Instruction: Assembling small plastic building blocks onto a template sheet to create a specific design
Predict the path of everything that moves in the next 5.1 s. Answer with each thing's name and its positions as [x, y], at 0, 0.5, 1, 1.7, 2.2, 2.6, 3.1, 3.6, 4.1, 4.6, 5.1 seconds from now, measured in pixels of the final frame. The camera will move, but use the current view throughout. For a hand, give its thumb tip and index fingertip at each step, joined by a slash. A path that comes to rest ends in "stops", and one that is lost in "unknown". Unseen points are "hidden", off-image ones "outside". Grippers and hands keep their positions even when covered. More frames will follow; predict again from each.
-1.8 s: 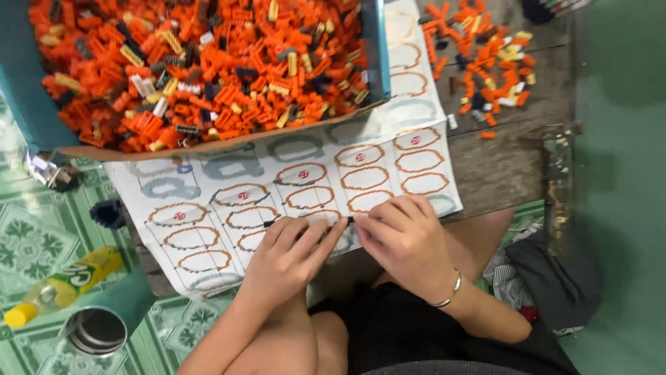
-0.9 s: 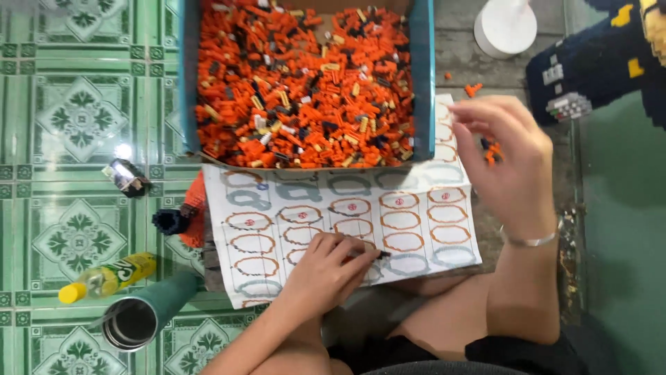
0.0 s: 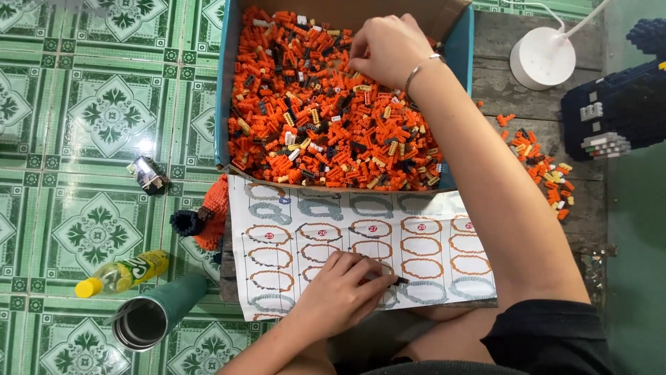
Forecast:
right hand: [355, 59]/[360, 64] [365, 40]/[365, 38] [375, 67]/[385, 37] [346, 71]/[322, 55] [325, 60]/[326, 60] [336, 79]/[369, 61] [247, 139]/[249, 93] [362, 76]/[377, 53] [331, 27]/[333, 22] [341, 19]/[335, 35] [352, 70]/[357, 88]

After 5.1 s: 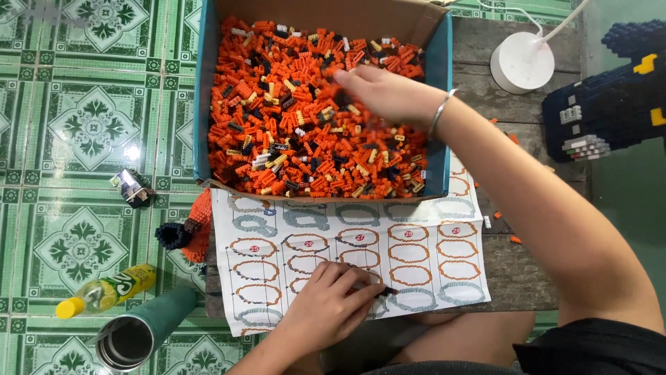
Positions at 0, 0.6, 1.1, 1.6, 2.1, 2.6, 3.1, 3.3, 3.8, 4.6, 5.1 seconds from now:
black and orange block assembly: [362, 286] [363, 286] [362, 287] [364, 284] [363, 285] [366, 285] [358, 287] [356, 291] [356, 291] [343, 257] [346, 271]
small dark brown block: hidden hidden hidden hidden hidden hidden hidden hidden hidden [321, 243] [321, 257]
left hand: [370, 302]/[382, 282] [370, 301]/[381, 282] [369, 300]/[379, 283] [369, 301]/[380, 280] [371, 301]/[379, 282] [371, 300]/[383, 280] [372, 331]/[389, 302] [353, 374]/[364, 367] [326, 368]/[344, 356] [310, 268]/[312, 251] [314, 259]/[316, 246]
right hand: [339, 74]/[344, 91] [360, 68]/[356, 69] [384, 80]/[381, 83] [303, 86]/[299, 66] [396, 118]/[391, 121] [384, 122]/[360, 126] [397, 108]/[380, 111] [396, 143]/[401, 144] [401, 151]/[409, 143] [325, 246]/[326, 239] [329, 265]/[327, 252]

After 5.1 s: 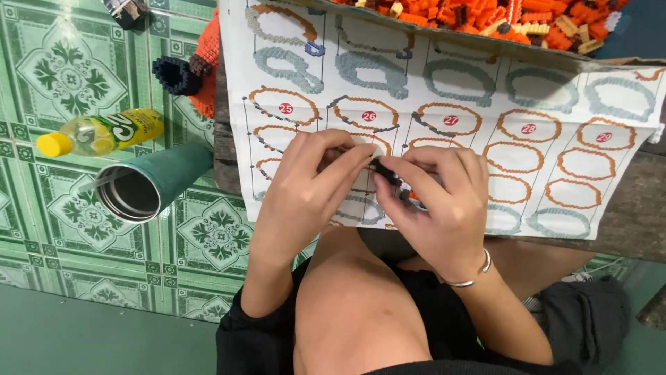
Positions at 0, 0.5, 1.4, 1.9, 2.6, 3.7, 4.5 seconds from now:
black and orange block assembly: [408, 190] [405, 186] [405, 186] [416, 182] stops
left hand: [365, 166]/[371, 147] [361, 176]/[368, 156] [362, 175]/[369, 159] [363, 173]/[368, 158] [363, 170]/[367, 156] [368, 185]/[372, 149] [353, 203]/[347, 206]

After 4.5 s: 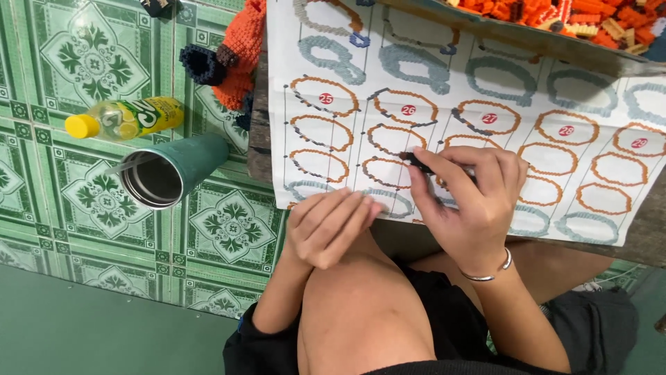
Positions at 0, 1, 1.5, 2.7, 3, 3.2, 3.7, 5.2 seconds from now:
black and orange block assembly: [442, 177] [456, 176] [467, 177] [470, 168] [500, 163] [505, 172] [497, 178] [481, 183]
small dark brown block: [404, 155] [403, 157] [419, 157] [427, 138] hidden hidden hidden hidden
small dark brown block: hidden hidden hidden hidden hidden hidden outside [538, 186]
left hand: [375, 197]/[369, 199] [311, 187]/[320, 180] [321, 190]/[326, 181] [323, 204]/[316, 189] [536, 196]/[551, 166] [534, 183]/[546, 170] [520, 187]/[539, 178] [505, 189]/[519, 180]
right hand: [416, 165]/[420, 151] [471, 187]/[490, 151] [478, 188]/[493, 156] [511, 192]/[530, 163] [593, 201]/[646, 162] outside outside [545, 191]/[549, 182]

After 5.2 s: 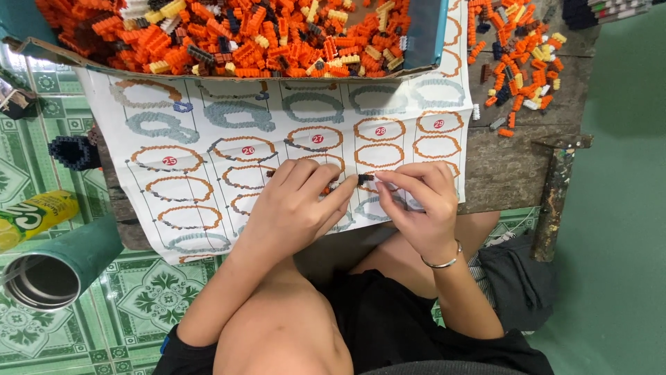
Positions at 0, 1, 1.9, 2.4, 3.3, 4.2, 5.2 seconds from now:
small white block: hidden hidden [545, 34] [541, 36] [381, 184] [371, 187] [372, 178]
small dark brown block: [374, 177] [370, 177] [373, 202] [366, 155] [366, 182] [364, 185] [321, 167]
left hand: [347, 187]/[354, 177] [349, 189]/[357, 178] [355, 201]/[362, 187] [330, 224]/[332, 195] [335, 204]/[356, 182] [335, 206]/[353, 184] [337, 209]/[349, 182]
right hand: [382, 180]/[377, 173] [381, 177]/[377, 178] [556, 38]/[556, 27] [544, 39]/[550, 37] [393, 201]/[388, 178] [376, 193]/[375, 181] [381, 189]/[373, 174]

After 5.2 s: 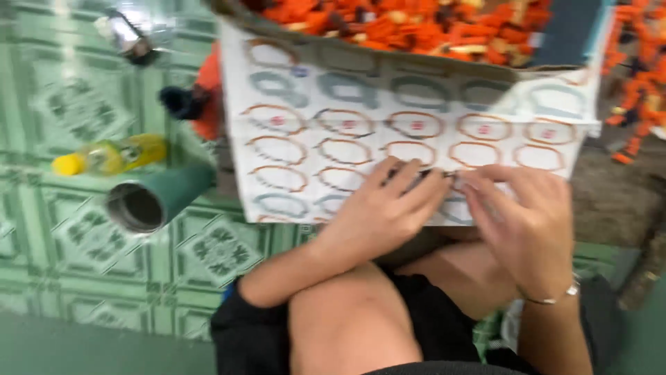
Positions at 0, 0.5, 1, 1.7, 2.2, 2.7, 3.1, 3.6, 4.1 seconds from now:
black and orange block assembly: [421, 175] [380, 166] [425, 190] [413, 187] [422, 189] [427, 192] [425, 193] [414, 201] [404, 207]
small white block: [458, 177] [388, 137] hidden hidden [482, 208] [486, 213] [483, 214] [457, 239] [426, 256]
small white block: hidden hidden hidden hidden hidden outside outside outside [642, 129]
small dark brown block: [410, 157] [389, 143] hidden hidden [476, 206] [480, 210] [478, 211] [453, 234] hidden
left hand: [423, 201]/[443, 175] [371, 187]/[382, 145] [377, 192]/[390, 171] [370, 183]/[383, 157] [400, 170]/[377, 136] [400, 171]/[382, 141] [408, 172]/[378, 143] [403, 173]/[392, 137] [402, 179]/[401, 141]
right hand: [472, 189]/[467, 172] [391, 227]/[413, 205] [465, 196]/[463, 181] [450, 206]/[455, 187] outside outside outside outside [655, 120]/outside

